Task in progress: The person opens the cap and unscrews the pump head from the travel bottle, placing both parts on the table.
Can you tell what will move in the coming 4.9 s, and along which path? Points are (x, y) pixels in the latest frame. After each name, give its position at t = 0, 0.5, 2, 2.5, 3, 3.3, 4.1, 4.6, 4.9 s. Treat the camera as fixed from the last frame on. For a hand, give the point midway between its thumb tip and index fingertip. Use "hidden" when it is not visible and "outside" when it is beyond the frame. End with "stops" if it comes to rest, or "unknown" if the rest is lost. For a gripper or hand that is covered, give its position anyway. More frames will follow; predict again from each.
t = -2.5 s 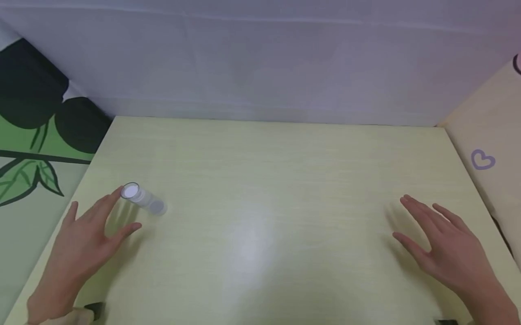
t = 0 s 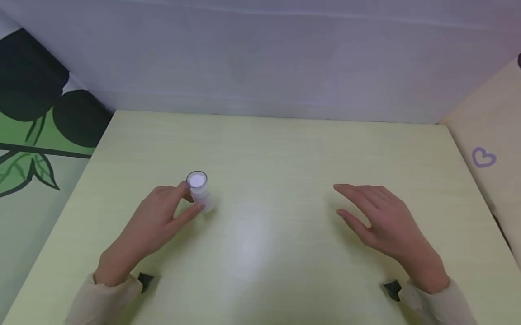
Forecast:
clear travel bottle body: (203, 199) (237, 204) (263, 212) (268, 213) (269, 214) (269, 221) (270, 215) stops
clear plastic cap: (198, 182) (242, 191) (289, 204) (297, 205) (299, 211) (302, 215) (305, 203) (305, 200) (308, 199)
white pump head: (199, 186) (241, 193) (286, 205) (294, 206) (296, 211) (298, 216) (301, 205) stops
left hand: (194, 202) (227, 208) (266, 212) (272, 213) (269, 216) (269, 224) (273, 217) stops
right hand: (329, 200) (313, 198) (277, 208) (284, 208) (279, 214) (277, 221) (285, 205) (286, 203) (288, 203)

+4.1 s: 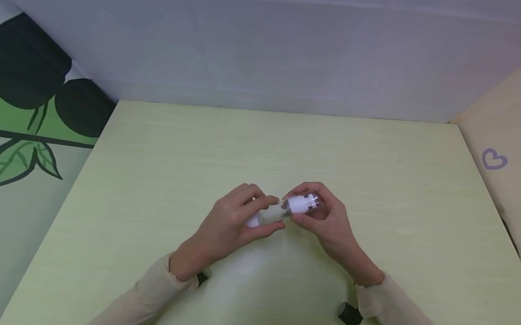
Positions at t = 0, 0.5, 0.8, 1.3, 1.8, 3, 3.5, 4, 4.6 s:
clear travel bottle body: (269, 214) (269, 213) (269, 213) (267, 209) (266, 206) stops
clear plastic cap: (304, 203) (305, 199) (309, 198) (317, 187) (324, 176) (325, 166) stops
white pump head: (301, 204) (300, 201) (300, 201) (296, 199) (295, 200) (294, 200) (295, 201) (295, 200) (293, 197)
left hand: (272, 216) (271, 213) (272, 213) (268, 209) (267, 208) (266, 207) stops
right hand: (284, 204) (286, 202) (288, 201) (297, 193) (306, 181) (312, 171) (315, 171) (318, 168) (328, 167)

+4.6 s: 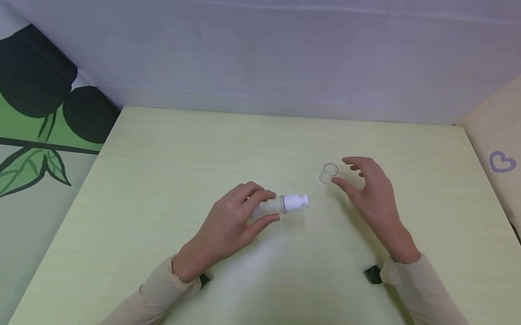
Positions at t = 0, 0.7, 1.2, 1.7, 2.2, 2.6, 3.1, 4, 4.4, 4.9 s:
clear travel bottle body: (267, 208) (268, 207) (268, 211) (272, 219) (274, 226) (275, 236) (270, 221) (274, 235) (274, 233) (272, 225)
white pump head: (296, 202) (294, 201) (294, 207) (296, 212) (298, 220) (299, 234) (294, 213) (294, 235) (294, 228) (296, 220)
left hand: (269, 209) (271, 210) (272, 213) (275, 220) (277, 229) (278, 240) (274, 222) (279, 242) (282, 239) (282, 230)
right hand: (330, 171) (301, 201) (285, 212) (280, 215) (284, 224) (285, 238) (277, 218) (277, 239) (274, 232) (280, 223)

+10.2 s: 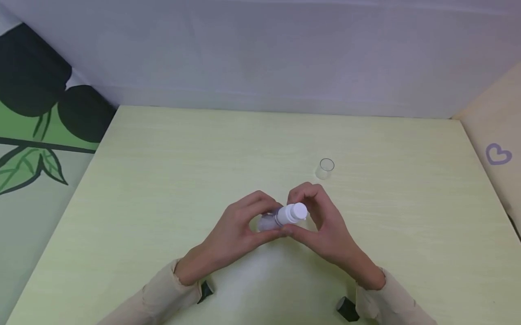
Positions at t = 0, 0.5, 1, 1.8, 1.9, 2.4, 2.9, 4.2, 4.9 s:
white pump head: (293, 213) (292, 212) (292, 213) (292, 212) (292, 212) (289, 209) (292, 212) (283, 180) (280, 177)
left hand: (279, 225) (279, 224) (277, 223) (277, 224) (277, 224) (277, 222) (278, 225) (270, 229) (269, 230)
right hand: (279, 215) (279, 213) (278, 216) (279, 214) (279, 215) (279, 212) (279, 215) (278, 182) (277, 176)

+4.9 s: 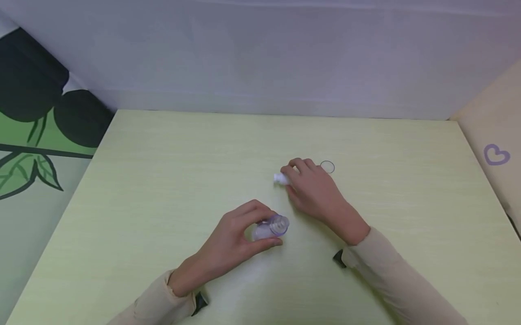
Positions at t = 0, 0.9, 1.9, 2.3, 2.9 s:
clear travel bottle body: (271, 228) (269, 227) (262, 189) (260, 177) (256, 158)
white pump head: (282, 180) (281, 180) (283, 168) stops
left hand: (274, 234) (271, 231) (265, 194) (262, 183) (256, 162)
right hand: (279, 178) (278, 179) (282, 172) (285, 173) (290, 184)

